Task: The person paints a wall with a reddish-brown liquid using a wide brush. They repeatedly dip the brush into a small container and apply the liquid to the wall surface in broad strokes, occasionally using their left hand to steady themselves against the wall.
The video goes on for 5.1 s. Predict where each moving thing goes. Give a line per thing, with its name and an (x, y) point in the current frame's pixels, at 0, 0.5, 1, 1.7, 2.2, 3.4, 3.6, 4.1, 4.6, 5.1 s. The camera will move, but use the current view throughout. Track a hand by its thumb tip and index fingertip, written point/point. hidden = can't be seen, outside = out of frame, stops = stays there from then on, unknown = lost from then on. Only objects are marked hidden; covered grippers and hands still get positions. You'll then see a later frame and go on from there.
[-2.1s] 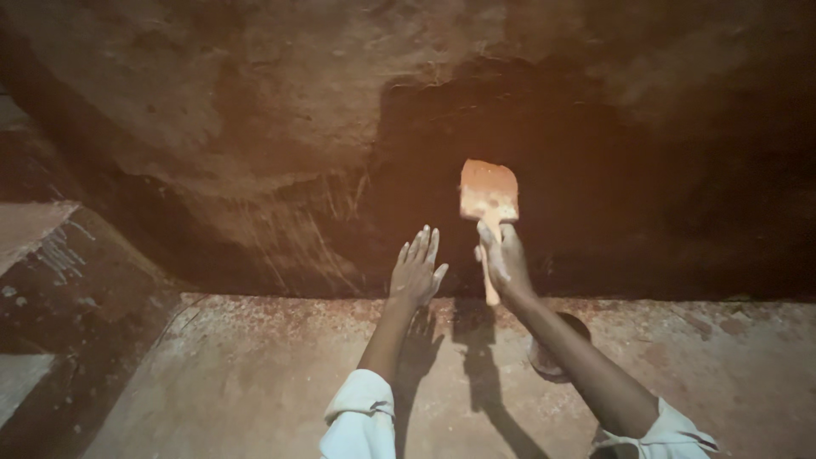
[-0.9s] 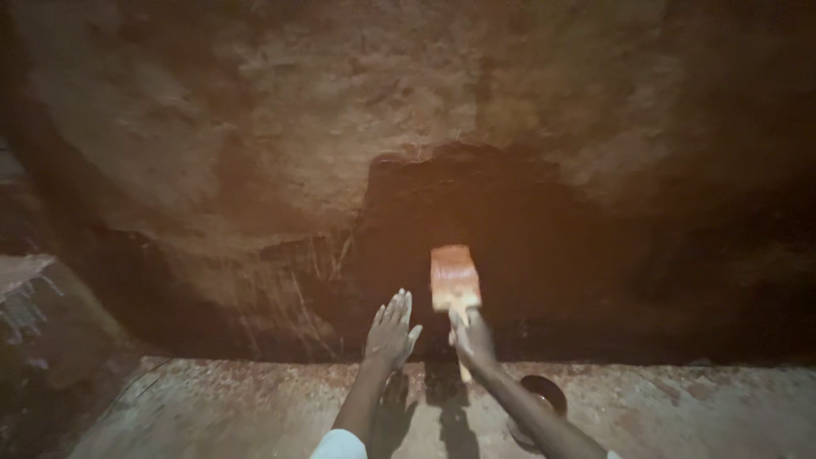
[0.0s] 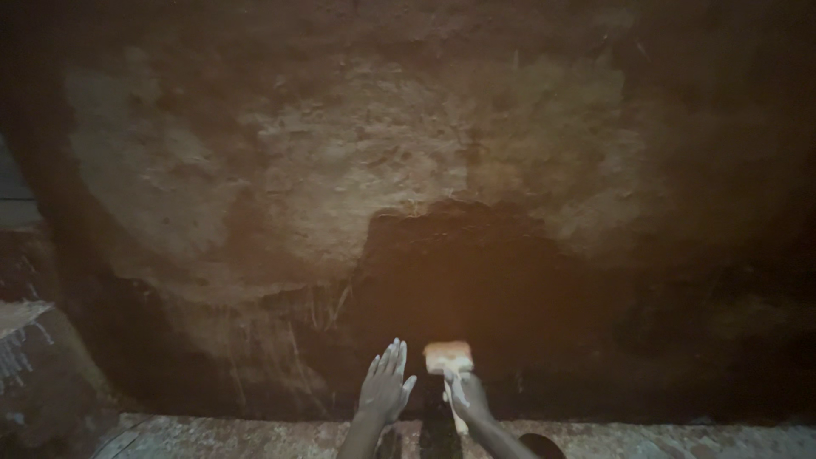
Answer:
wide paint brush: (449, 365) (450, 342) (449, 388) (455, 377) (454, 364) (456, 375) (460, 335) (455, 378) (467, 321) (460, 392)
left hand: (414, 377)/(400, 343) (415, 378)/(400, 345) (418, 380)/(403, 345) (418, 385)/(404, 350) (419, 389)/(405, 354) (423, 391)/(409, 355) (420, 389)/(407, 354) (420, 369)/(404, 336) (436, 347)/(421, 312) (418, 360)/(405, 325)
right hand: (445, 369)/(444, 386) (447, 359)/(448, 376) (446, 388)/(442, 396) (451, 387)/(450, 403) (449, 373)/(452, 392) (453, 382)/(450, 399) (458, 352)/(455, 367) (456, 386)/(451, 402) (459, 337)/(459, 350) (454, 391)/(449, 389)

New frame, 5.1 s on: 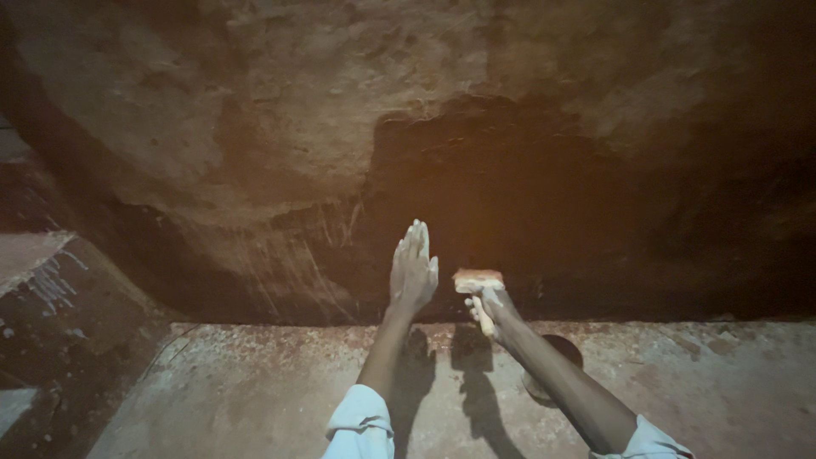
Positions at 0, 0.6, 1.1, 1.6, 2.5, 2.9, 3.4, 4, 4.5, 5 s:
wide paint brush: (479, 287) (458, 249) (567, 259) (454, 252) (470, 251) (523, 253) (504, 255) (554, 252) (464, 253) (567, 248)
left hand: (435, 258)/(420, 224) (431, 266)/(417, 231) (427, 265)/(411, 230) (422, 264)/(403, 228) (422, 268)/(406, 232) stops
right hand: (473, 286)/(468, 285) (460, 287)/(472, 251) (541, 268)/(569, 255) (457, 286)/(456, 250) (473, 275)/(474, 254) (519, 266)/(531, 254) (501, 274)/(510, 254) (545, 261)/(559, 251) (471, 282)/(470, 257) (560, 253)/(573, 245)

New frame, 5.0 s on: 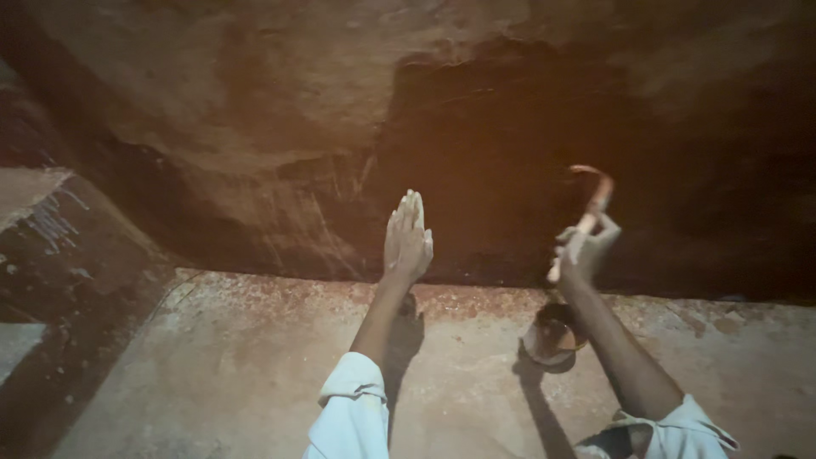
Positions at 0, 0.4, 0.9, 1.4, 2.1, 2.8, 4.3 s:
wide paint brush: (589, 219) (612, 222) (467, 227) (616, 227) (468, 186) (468, 237) (472, 183)
left hand: (428, 232)/(415, 196) (428, 230)/(415, 193) (427, 231)/(415, 192) (428, 228)/(416, 191) (437, 215)/(454, 209) (489, 237)/(493, 238) (475, 180)/(489, 193)
right hand: (581, 224)/(596, 216) (609, 224)/(617, 221) (476, 260)/(469, 220) (607, 229)/(621, 225) (479, 233)/(478, 212) (542, 203)/(538, 207) (514, 241)/(521, 193)

